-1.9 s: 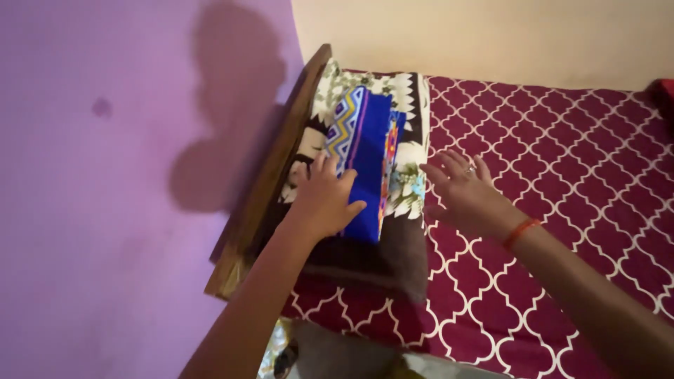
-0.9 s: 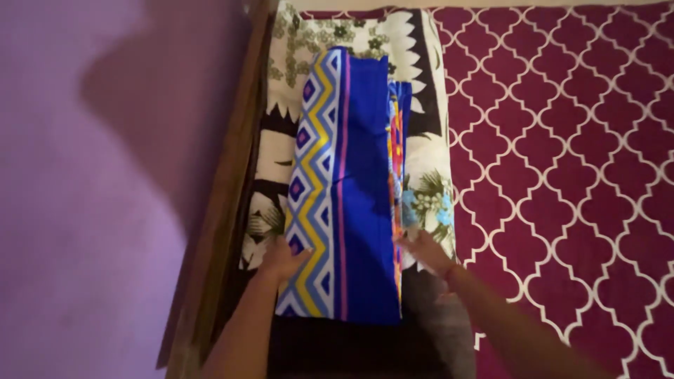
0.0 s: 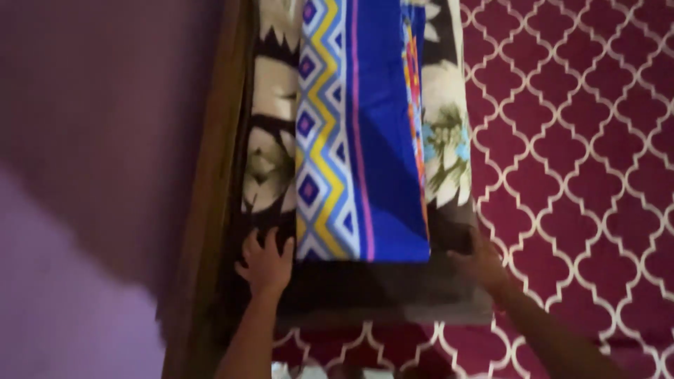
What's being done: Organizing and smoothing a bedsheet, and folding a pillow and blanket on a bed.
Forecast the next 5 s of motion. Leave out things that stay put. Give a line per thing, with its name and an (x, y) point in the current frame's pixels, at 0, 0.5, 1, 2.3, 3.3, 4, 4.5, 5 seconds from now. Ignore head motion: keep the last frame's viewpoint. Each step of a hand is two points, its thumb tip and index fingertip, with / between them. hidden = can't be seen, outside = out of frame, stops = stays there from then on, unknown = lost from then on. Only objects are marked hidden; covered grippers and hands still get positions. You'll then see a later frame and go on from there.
brown and cream floral blanket: (437, 158) (365, 250) (367, 259) (495, 260) stops
maroon lattice-patterned bedsheet: (574, 147) (574, 147) (574, 147) (574, 147) (581, 238) (566, 254) (553, 243) (554, 245)
left hand: (294, 243)/(272, 230) (279, 269)/(236, 313) (256, 279)/(258, 281) (542, 291)/(551, 253) (554, 368)/(554, 363) outside (572, 370)/(571, 363) outside/(570, 372)
right hand: (446, 254)/(470, 221) (476, 273)/(479, 276) (508, 267)/(500, 263) (578, 294)/(613, 267) (590, 372)/(595, 372) outside (575, 373)/(563, 361) (577, 368)/(565, 356)

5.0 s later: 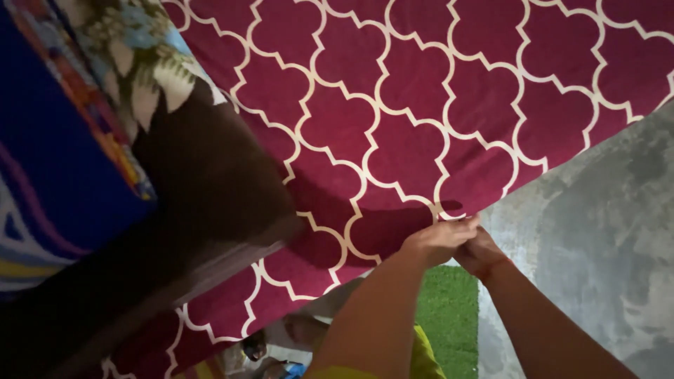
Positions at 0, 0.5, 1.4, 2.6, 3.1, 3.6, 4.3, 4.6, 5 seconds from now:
brown and cream floral blanket: (190, 168) (190, 168) (190, 168) (190, 168) (190, 168) (190, 168) outside outside outside
maroon lattice-patterned bedsheet: (432, 95) (431, 86) (428, 67) outside stops
left hand: (442, 243)/(451, 225) (431, 236)/(442, 217) (446, 219)/(453, 201) (69, 105)/(19, 70) (14, 65)/outside outside outside outside outside
right hand: (457, 216)/(445, 210) (462, 213)/(451, 208) (488, 183)/(485, 185) (141, 94)/(133, 43) (37, 77)/(28, 32) outside outside outside outside

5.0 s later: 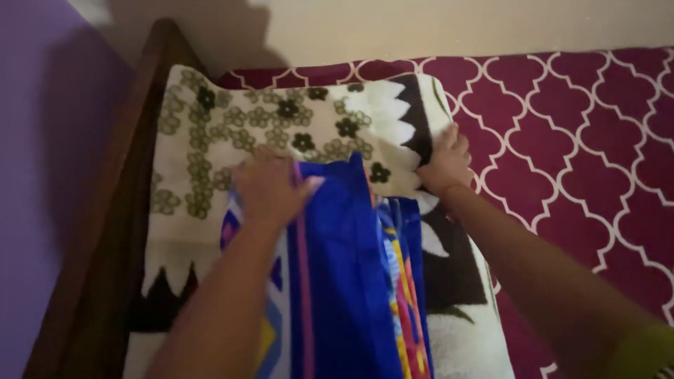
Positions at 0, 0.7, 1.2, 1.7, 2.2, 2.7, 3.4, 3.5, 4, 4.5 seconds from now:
brown and cream floral blanket: (311, 132) (310, 132) (315, 117) (310, 137) (310, 137) (310, 137) outside outside outside outside
left hand: (319, 179)/(288, 151) (216, 183)/(149, 154) (188, 194)/(163, 144) (263, 177)/(254, 158) (222, 200)/(188, 178) (216, 303)/(165, 266) outside outside outside outside
right hand: (417, 172)/(462, 127) (430, 172)/(452, 167) (427, 150)/(431, 125) (385, 182)/(383, 146) (407, 174)/(424, 142) (420, 269)/(443, 230) outside outside outside outside

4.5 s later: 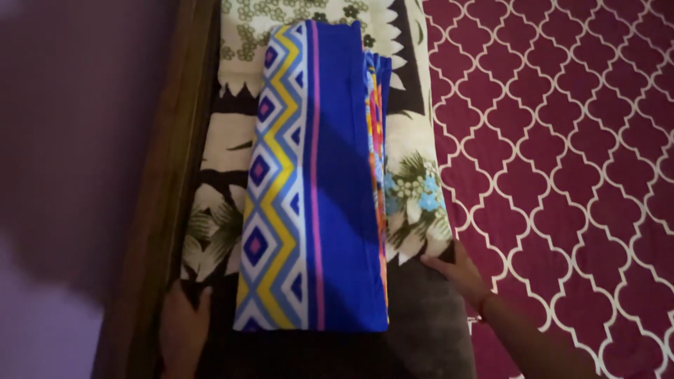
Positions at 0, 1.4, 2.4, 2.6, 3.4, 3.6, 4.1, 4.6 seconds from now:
brown and cream floral blanket: (411, 205) (394, 284) outside outside (428, 301) stops
left hand: (208, 287)/(177, 285) outside outside outside outside outside outside unknown
right hand: (427, 257)/(443, 239) (454, 363)/(459, 352) outside/(386, 375) outside/(384, 377) outside outside outside unknown

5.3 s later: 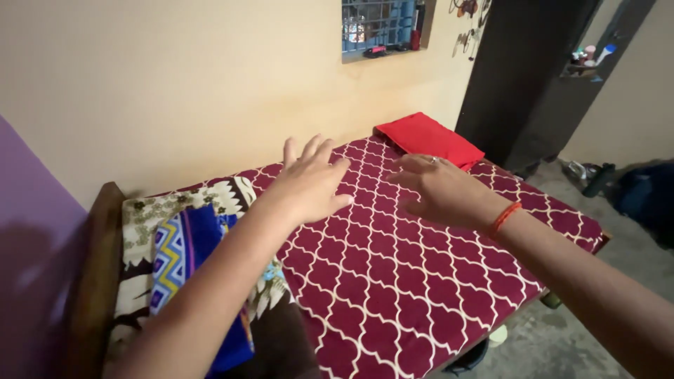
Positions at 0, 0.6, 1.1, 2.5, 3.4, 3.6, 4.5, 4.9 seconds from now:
brown and cream floral blanket: (263, 295) (263, 295) (263, 295) (296, 302) outside stops
maroon lattice-patterned bedsheet: (400, 253) (400, 253) (400, 253) (400, 253) (400, 253) (400, 253) (430, 307) (433, 311)
left hand: (347, 202)/(341, 163) (350, 249)/(341, 231) (341, 320)/(337, 317) (332, 326)/(325, 325) (347, 340)/(321, 318) (355, 356)/(326, 328) outside outside
right hand: (403, 210)/(390, 180) (397, 251)/(388, 232) (363, 303)/(357, 286) (324, 304)/(322, 282) (390, 376)/(381, 372) (388, 340)/(377, 320) outside outside

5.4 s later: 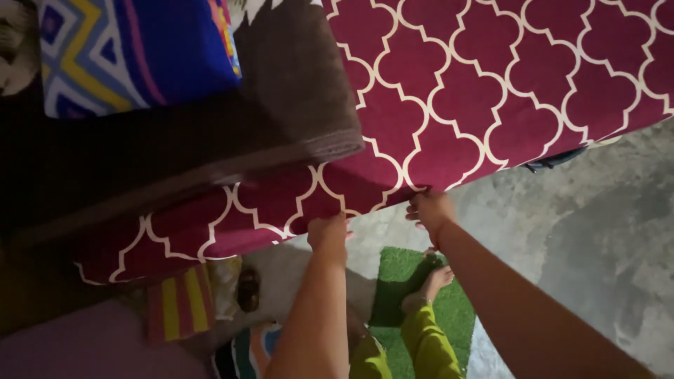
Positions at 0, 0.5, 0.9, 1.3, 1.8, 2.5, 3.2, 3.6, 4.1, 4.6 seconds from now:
maroon lattice-patterned bedsheet: (479, 84) outside stops
left hand: (341, 213)/(340, 218) (391, 170)/(389, 161) (421, 159)/(409, 135) (434, 90)/(428, 89) (403, 18)/outside outside outside outside outside outside
right hand: (417, 198)/(412, 204) (422, 149)/(433, 131) (491, 125)/(510, 118) (467, 68)/(498, 49) (417, 21)/(411, 3) outside outside outside outside outside

